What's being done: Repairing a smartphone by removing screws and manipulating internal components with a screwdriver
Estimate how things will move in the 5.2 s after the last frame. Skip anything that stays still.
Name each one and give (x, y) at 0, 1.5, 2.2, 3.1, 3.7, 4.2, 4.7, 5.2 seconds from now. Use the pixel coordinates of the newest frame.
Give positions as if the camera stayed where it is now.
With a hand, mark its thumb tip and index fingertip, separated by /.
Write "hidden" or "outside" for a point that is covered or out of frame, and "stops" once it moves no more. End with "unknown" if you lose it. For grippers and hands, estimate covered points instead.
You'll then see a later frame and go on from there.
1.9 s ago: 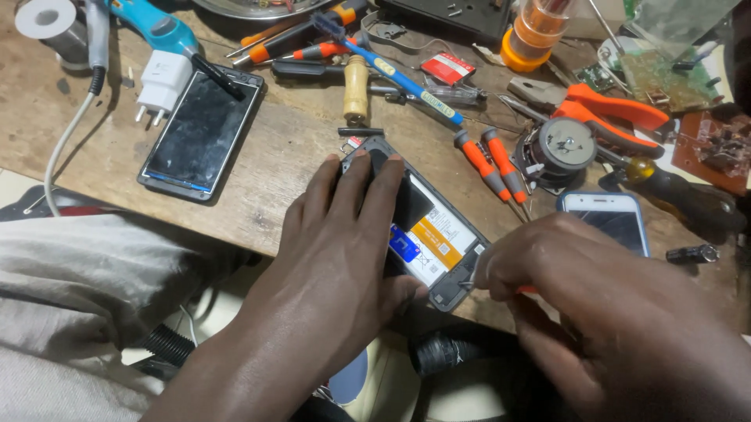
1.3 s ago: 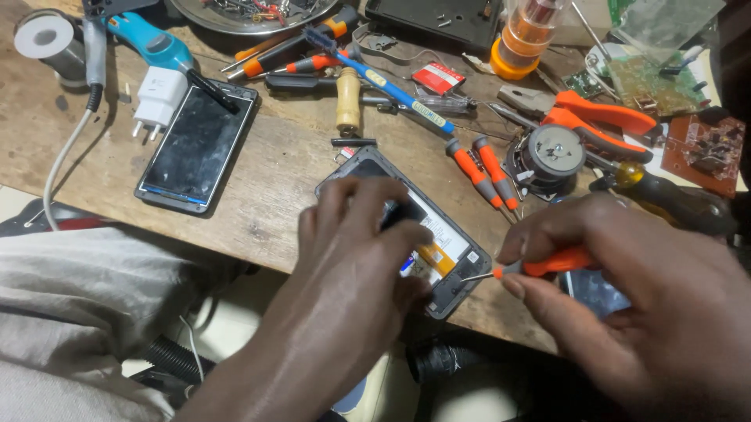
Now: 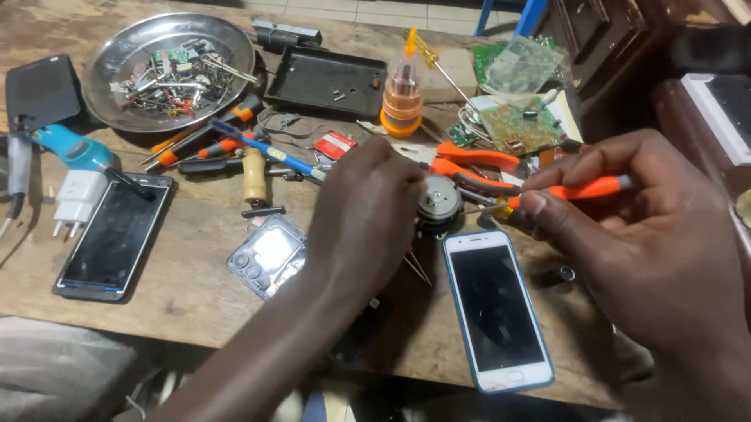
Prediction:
orange and grey precision screwdriver: (566, 192) (388, 322) (356, 321) (371, 313) (354, 327) (381, 309) (348, 333) (368, 314)
left hand: (420, 178)/(424, 178) (303, 386)/(318, 377) (290, 389)/(324, 371) (292, 403)/(339, 360) (290, 411)/(332, 366) (286, 421)/(352, 346) (283, 411)/(347, 357) (288, 412)/(352, 350)
right hand: (526, 199)/(569, 192) (352, 343)/(381, 342) (339, 344)/(359, 317) (335, 330)/(379, 324) (352, 352)/(340, 318) (345, 323)/(388, 288) (342, 347)/(331, 343) (338, 350)/(360, 302)

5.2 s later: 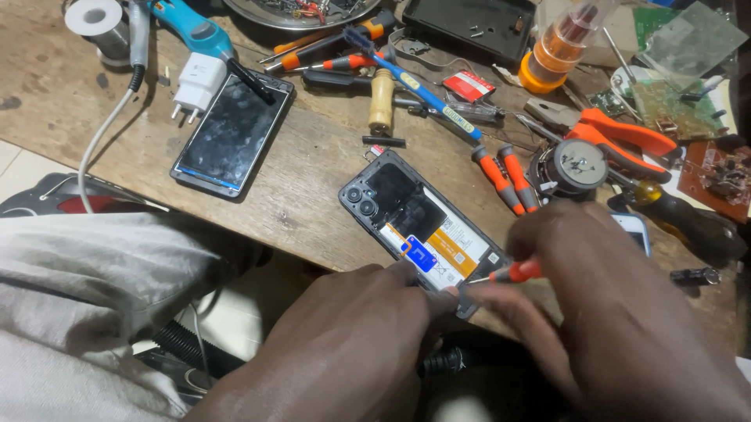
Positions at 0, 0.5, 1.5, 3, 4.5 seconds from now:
orange and grey precision screwdriver: (522, 271) (532, 278) outside (514, 290) (478, 325)
left hand: (409, 350)/(473, 305) (435, 333)/(453, 316) (576, 199)/(562, 198) (425, 300)/(384, 189) (430, 303)/(374, 185)
right hand: (481, 301)/(508, 257) (512, 303)/(500, 274) outside (479, 295)/(511, 273) (466, 348)/(451, 326)

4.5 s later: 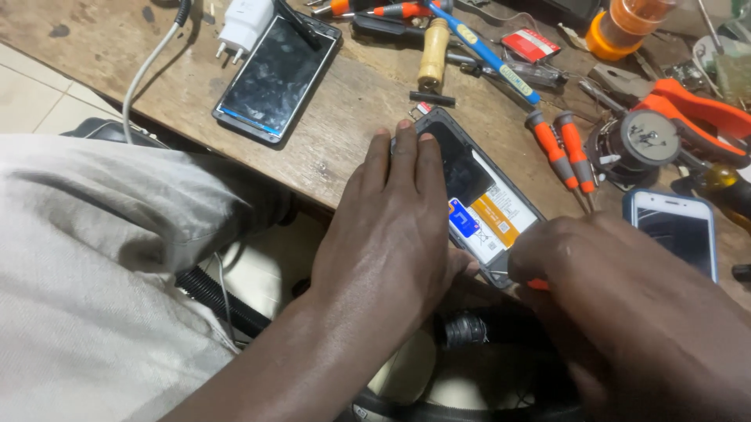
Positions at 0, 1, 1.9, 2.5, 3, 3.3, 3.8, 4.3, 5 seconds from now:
orange and grey precision screwdriver: (537, 284) (554, 270) (576, 259) (610, 242) outside outside (730, 234) (590, 265) (556, 289)
left hand: (468, 268)/(426, 137) (470, 267)/(428, 136) (473, 265)/(433, 135) (463, 256)/(464, 150) (569, 208)/(570, 205) (703, 130)/(683, 129) (493, 205)/(508, 131) (491, 262)/(454, 111) (489, 255)/(449, 117)
right hand: (523, 305)/(504, 284) (533, 277)/(512, 268) (545, 272)/(550, 241) (580, 260)/(608, 221) outside outside (675, 245)/(708, 233) (543, 266)/(572, 254) (509, 276)/(558, 276)

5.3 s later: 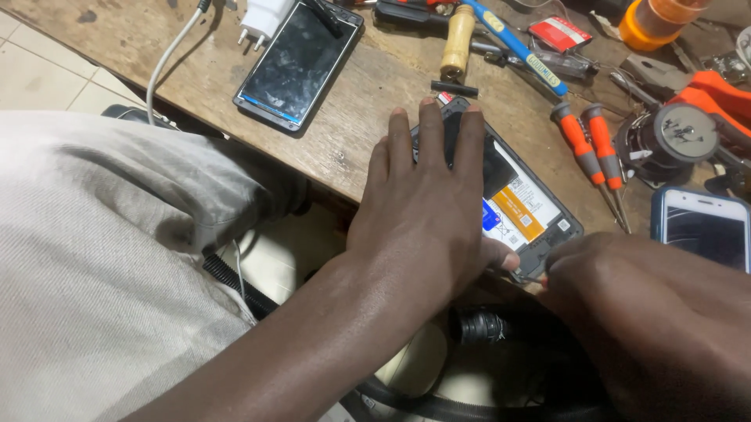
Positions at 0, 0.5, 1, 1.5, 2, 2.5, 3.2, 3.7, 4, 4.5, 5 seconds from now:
orange and grey precision screwdriver: (583, 289) (584, 293) (608, 270) (594, 278) (583, 284) (624, 279) (706, 239) (750, 218) outside outside outside
left hand: (519, 262)/(469, 107) (516, 260)/(470, 107) (511, 261)/(472, 107) (506, 261)/(467, 109) (509, 268)/(476, 106) (514, 264)/(477, 102) (508, 242)/(527, 222) (510, 269)/(512, 267) (517, 273)/(516, 263) (522, 277)/(517, 262) (499, 285)/(511, 271)
right hand: (531, 295)/(571, 261) (542, 285)/(587, 258) (565, 295)/(550, 285) (568, 303)/(573, 303) (541, 305)/(563, 285) (592, 292)/(589, 281) (670, 254)/(720, 239) (709, 236)/(750, 212) (720, 233)/outside (748, 227)/outside (748, 233)/outside

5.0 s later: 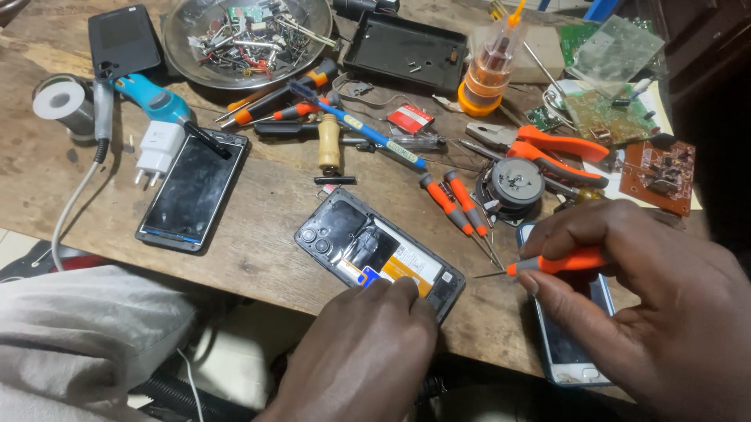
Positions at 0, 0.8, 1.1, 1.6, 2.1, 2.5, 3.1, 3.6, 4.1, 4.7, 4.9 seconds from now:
orange and grey precision screwdriver: (554, 263) (552, 265) (563, 264) (557, 266) (561, 274) (685, 200) (570, 271) (539, 314) (515, 334) (486, 325) (543, 307)
left hand: (401, 346)/(411, 329) (412, 340)/(414, 324) (411, 339)/(415, 327) (384, 322)/(380, 324) (403, 342)/(414, 328) (518, 197)/(507, 196) (400, 278)/(388, 272) (410, 326)/(358, 222) (423, 335)/(360, 227) (414, 332)/(362, 227) (423, 334)/(359, 222)
right hand: (526, 277)/(547, 262) (526, 276)/(547, 264) (537, 279)/(552, 262) (531, 284)/(545, 263) (523, 293)/(540, 272) (635, 199)/(682, 182) (516, 289)/(567, 248) (523, 299)/(549, 321) (489, 317)/(499, 327) (502, 300)/(499, 325) (509, 298)/(543, 278)

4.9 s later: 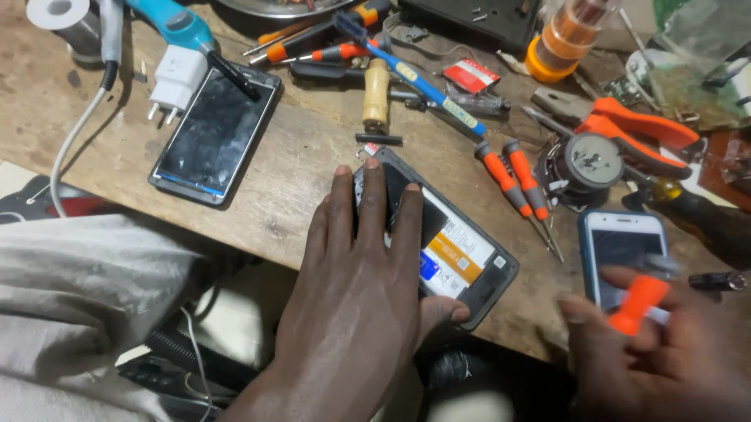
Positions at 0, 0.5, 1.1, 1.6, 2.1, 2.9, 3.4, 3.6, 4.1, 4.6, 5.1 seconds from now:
orange and grey precision screwdriver: (634, 307) (536, 251) (504, 262) stops
small thin metal pry tool: hidden hidden hidden hidden (506, 309) (508, 318) (506, 323) (499, 324) (471, 333) (468, 325) (465, 318)
left hand: (466, 319)/(412, 189) (443, 306)/(379, 176) (434, 307)/(383, 180) (430, 306)/(390, 178) (439, 306)/(393, 175) (438, 308)/(394, 180) (443, 309)/(392, 179) (443, 307)/(392, 178) (445, 313)/(393, 180) (445, 310)/(392, 180) (441, 305)/(394, 185)
right hand: (574, 291)/(613, 273) (515, 279)/(538, 248) (580, 225)/(552, 261) (577, 256)/(571, 274) (520, 297)/(526, 285) (503, 313)/(513, 310) (493, 332)/(478, 339) (493, 327)/(486, 314) (495, 330)/(490, 330) (483, 326)/(472, 309) (474, 331)/(468, 314)

